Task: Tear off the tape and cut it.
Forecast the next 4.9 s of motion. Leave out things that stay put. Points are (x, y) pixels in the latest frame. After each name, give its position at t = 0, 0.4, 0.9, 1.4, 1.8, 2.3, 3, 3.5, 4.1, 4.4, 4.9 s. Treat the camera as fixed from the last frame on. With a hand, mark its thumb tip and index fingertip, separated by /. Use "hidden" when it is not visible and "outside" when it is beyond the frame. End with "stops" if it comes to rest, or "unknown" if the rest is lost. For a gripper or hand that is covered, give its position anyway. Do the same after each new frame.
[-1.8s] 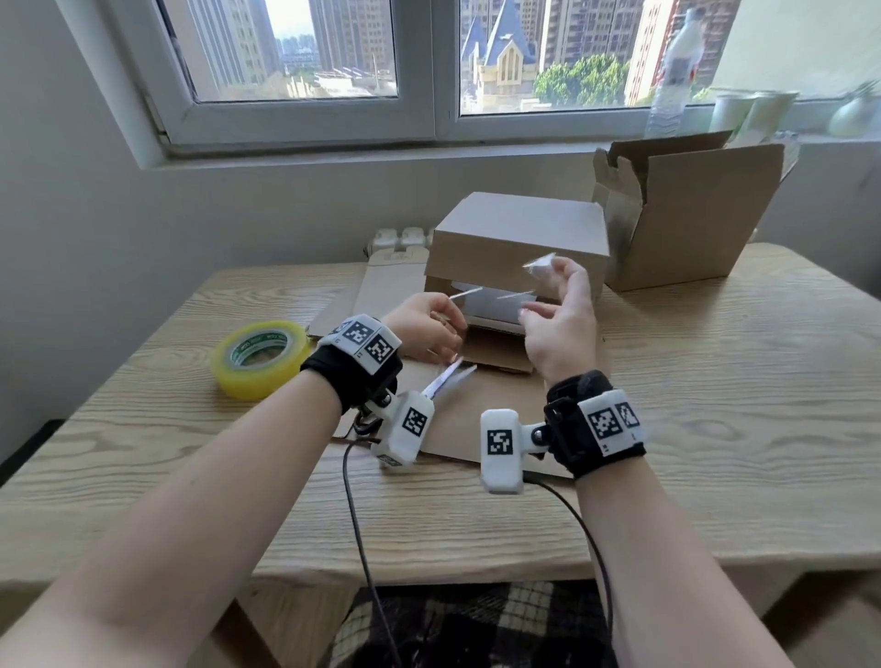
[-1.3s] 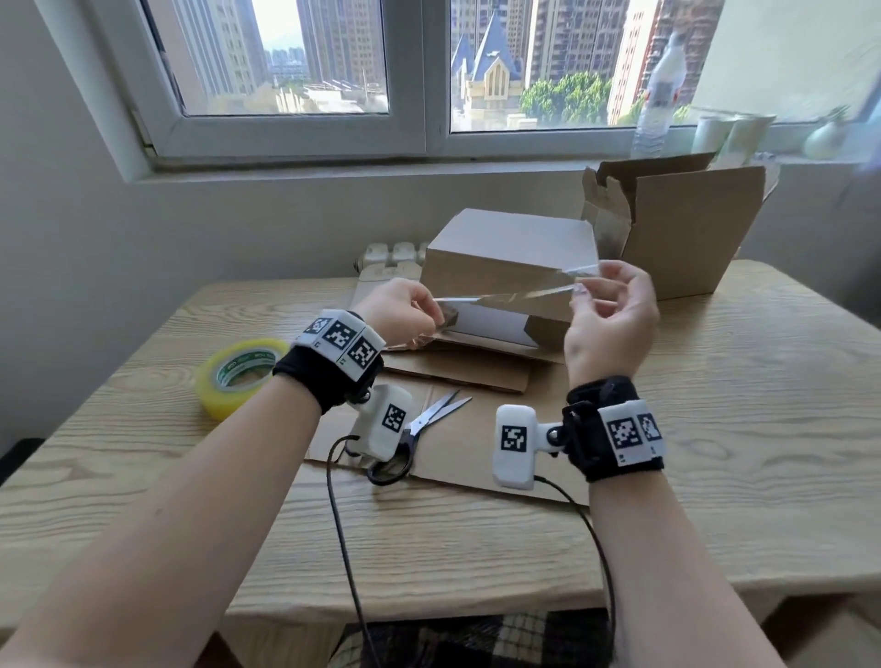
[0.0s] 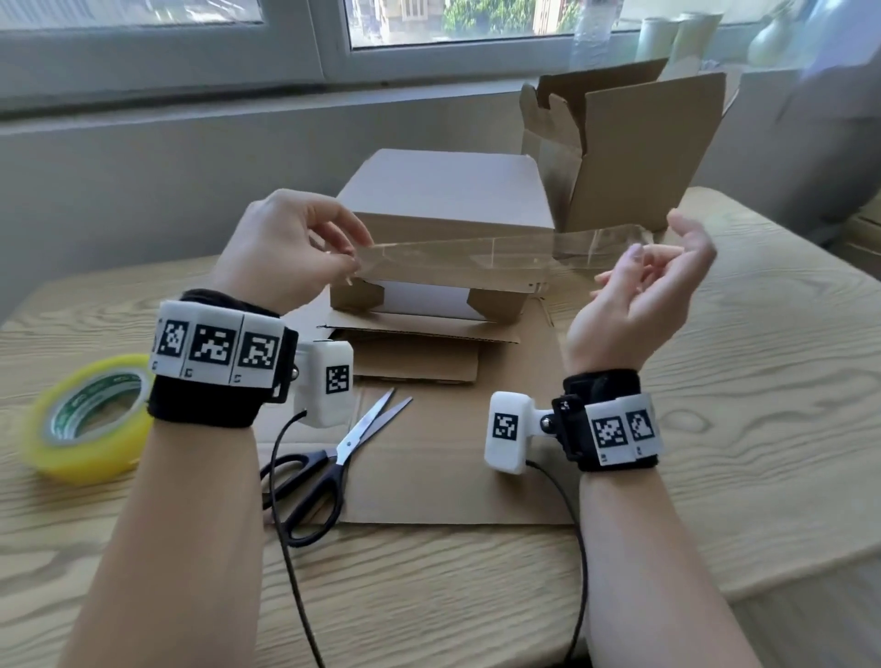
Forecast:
clear tape strip: (496, 256) (482, 266) (461, 255) (463, 252) (456, 241) (431, 143) (411, 9) (400, 4) (371, 22) (367, 39) (363, 66)
brown cardboard box: (443, 234) (443, 234) (443, 234) (443, 234) (443, 234) (429, 213) (405, 209) (391, 212) (379, 236) (388, 240) (386, 243)
left hand: (357, 261)/(370, 248) (349, 275)/(347, 259) (328, 269)/(334, 221) (336, 223)/(328, 211) (342, 258)/(329, 164) (313, 203)/outside (291, 3)/outside (308, 122)/outside (305, 98)/outside (310, 60)/outside unknown
right hand: (647, 260)/(675, 222) (631, 264)/(643, 235) (612, 260)/(603, 262) (638, 263)/(631, 258) (555, 267)/(599, 237) (560, 198)/(642, 151) outside/(621, 3) (462, 111)/outside (425, 68)/outside (420, 12)/(440, 31) unknown

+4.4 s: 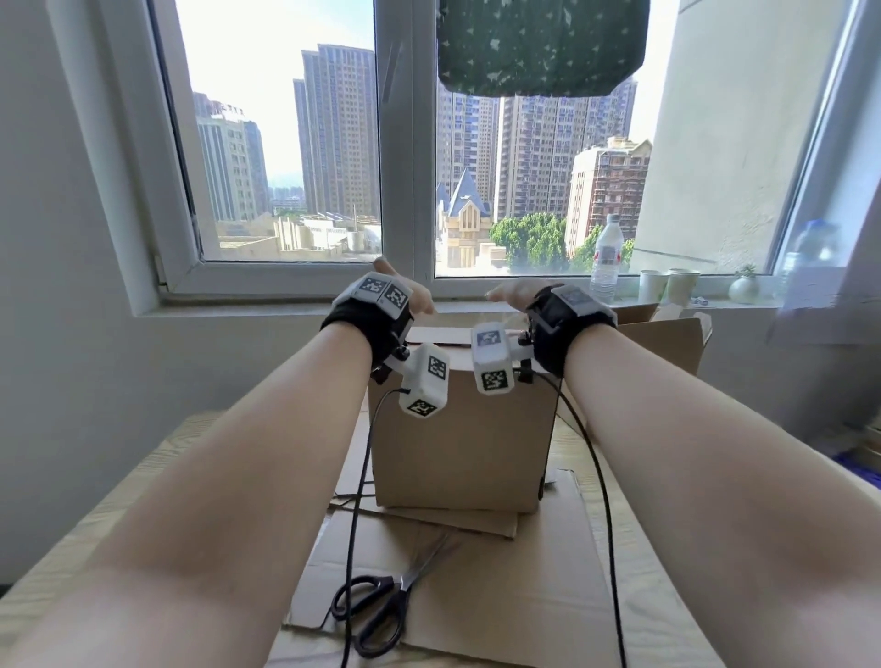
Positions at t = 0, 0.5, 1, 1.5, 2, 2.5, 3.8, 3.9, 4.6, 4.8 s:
clear tape strip: (463, 307) (458, 317) (452, 326) (463, 321) (466, 329) (464, 338) (463, 322) (462, 321) (459, 336) (461, 337)

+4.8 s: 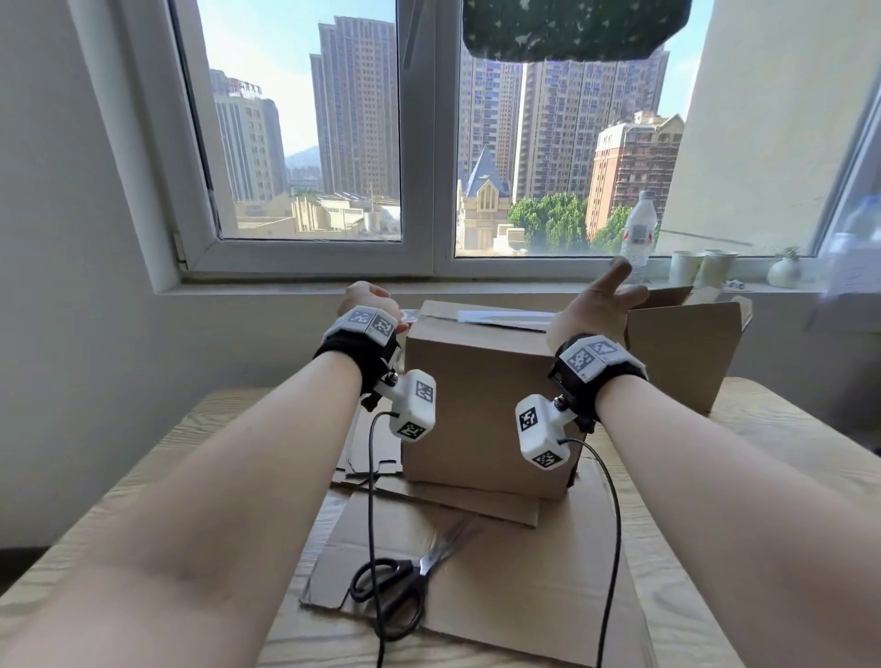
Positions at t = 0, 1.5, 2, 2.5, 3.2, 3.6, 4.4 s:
clear tape strip: (485, 318) (496, 319) (509, 316) (513, 325) (516, 327) (541, 333) (539, 333)
left hand: (385, 308)/(388, 300) (416, 309)/(413, 291) (430, 317)/(425, 312) (432, 327)/(427, 334) (539, 338)/(526, 343) (542, 329)/(512, 305) (537, 327)/(511, 308)
right hand: (589, 320)/(623, 267) (576, 331)/(618, 265) (605, 307)/(624, 285) (610, 327)/(622, 310) (614, 335)/(624, 323) (615, 341)/(608, 342) (615, 344)/(609, 348)

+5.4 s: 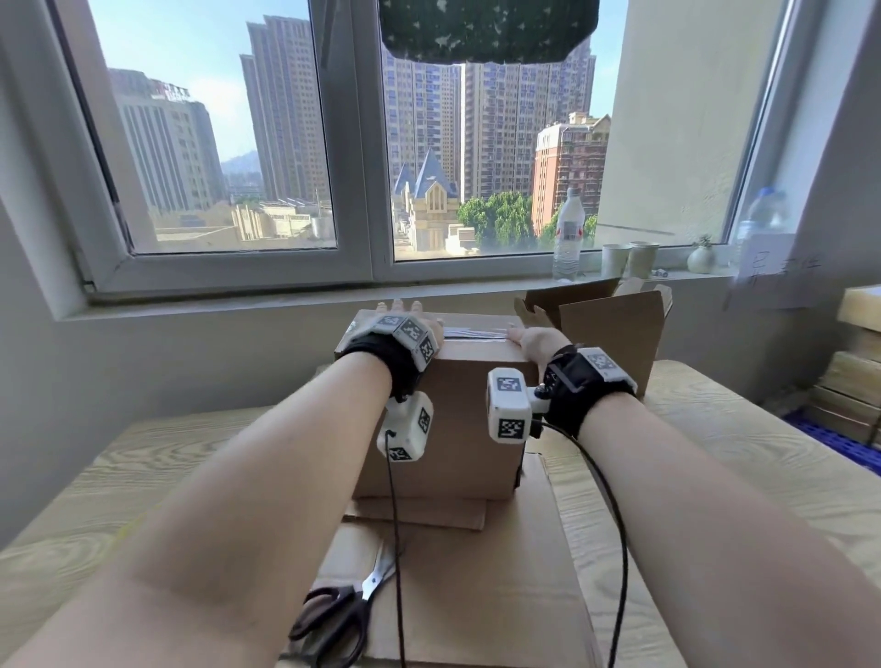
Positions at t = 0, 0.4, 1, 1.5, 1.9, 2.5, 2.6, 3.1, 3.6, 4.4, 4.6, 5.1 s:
clear tape strip: (449, 334) (437, 334) (424, 278) hidden hidden hidden hidden hidden hidden hidden hidden hidden
brown cardboard box: (428, 406) (426, 406) (429, 355) (449, 282) (501, 271) (633, 389) (626, 392) (617, 376) stops
brown cardboard box: hidden hidden (414, 436) (414, 436) (414, 436) (414, 436) (414, 436) (414, 436) (414, 436) (396, 432) (397, 429) (408, 425)

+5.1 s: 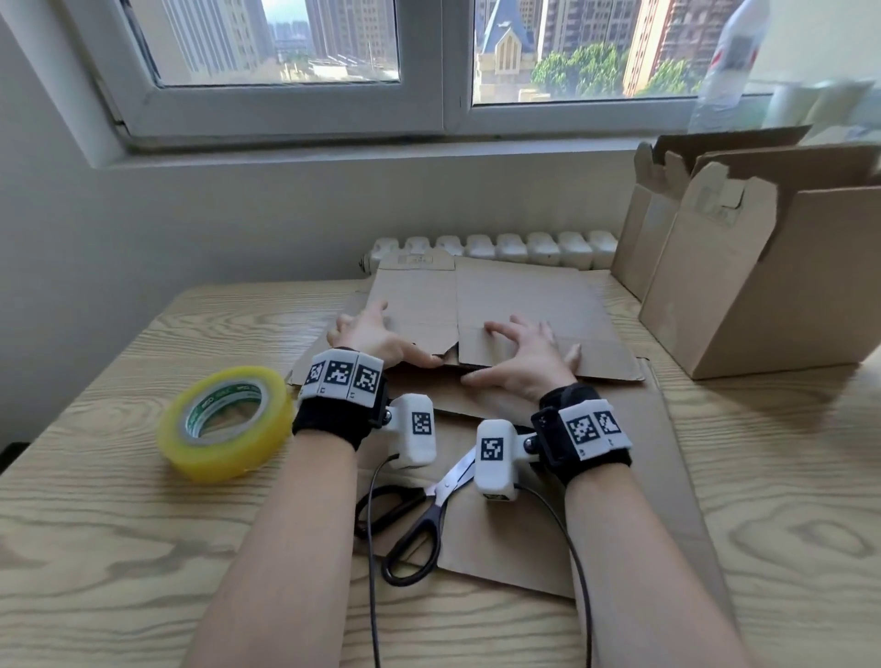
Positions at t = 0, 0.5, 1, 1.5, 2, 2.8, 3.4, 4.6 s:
brown cardboard box: (489, 314) (492, 301) (500, 287) (506, 288) (472, 288) (481, 255) (486, 240) (491, 245)
left hand: (438, 361)/(380, 301) (438, 310)/(443, 280) (441, 283)/(437, 266) (422, 306)/(444, 261) (367, 313)/(394, 257) (395, 270)/(369, 243) (396, 273)/(390, 199) (413, 297)/(414, 255)
right hand: (460, 373)/(484, 322) (467, 330)/(489, 300) (497, 304)/(491, 275) (473, 301)/(458, 266) (568, 314)/(564, 263) (560, 269)/(579, 228) (513, 290)/(544, 241) (537, 318)/(527, 310)

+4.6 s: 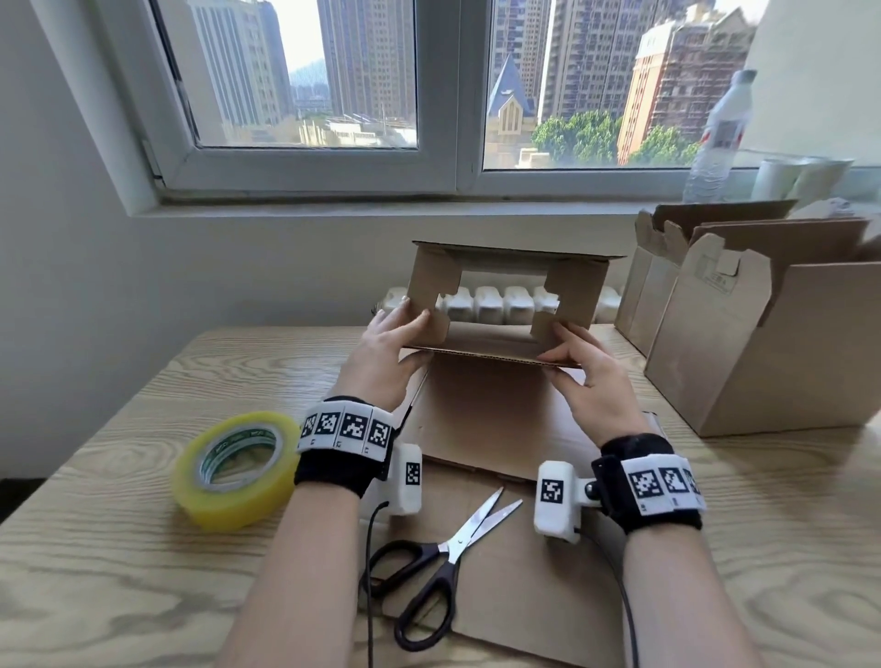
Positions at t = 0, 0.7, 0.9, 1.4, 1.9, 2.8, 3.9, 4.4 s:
brown cardboard box: (504, 303) (505, 273) (511, 278) (512, 304) (526, 348) (500, 384) (475, 403) (509, 416)
left hand: (428, 349)/(430, 309) (436, 300)/(426, 306) (438, 269)/(433, 276) (427, 255)/(381, 242) (413, 229)/(335, 161) (428, 273)/(322, 198) (409, 317)/(358, 276) (458, 472)/(432, 264)
right hand: (547, 372)/(538, 365) (573, 319)/(599, 328) (597, 288)/(622, 281) (612, 253)/(635, 269) (645, 236)/(716, 185) (609, 280)/(621, 188) (571, 337)/(578, 328) (624, 340)/(626, 339)

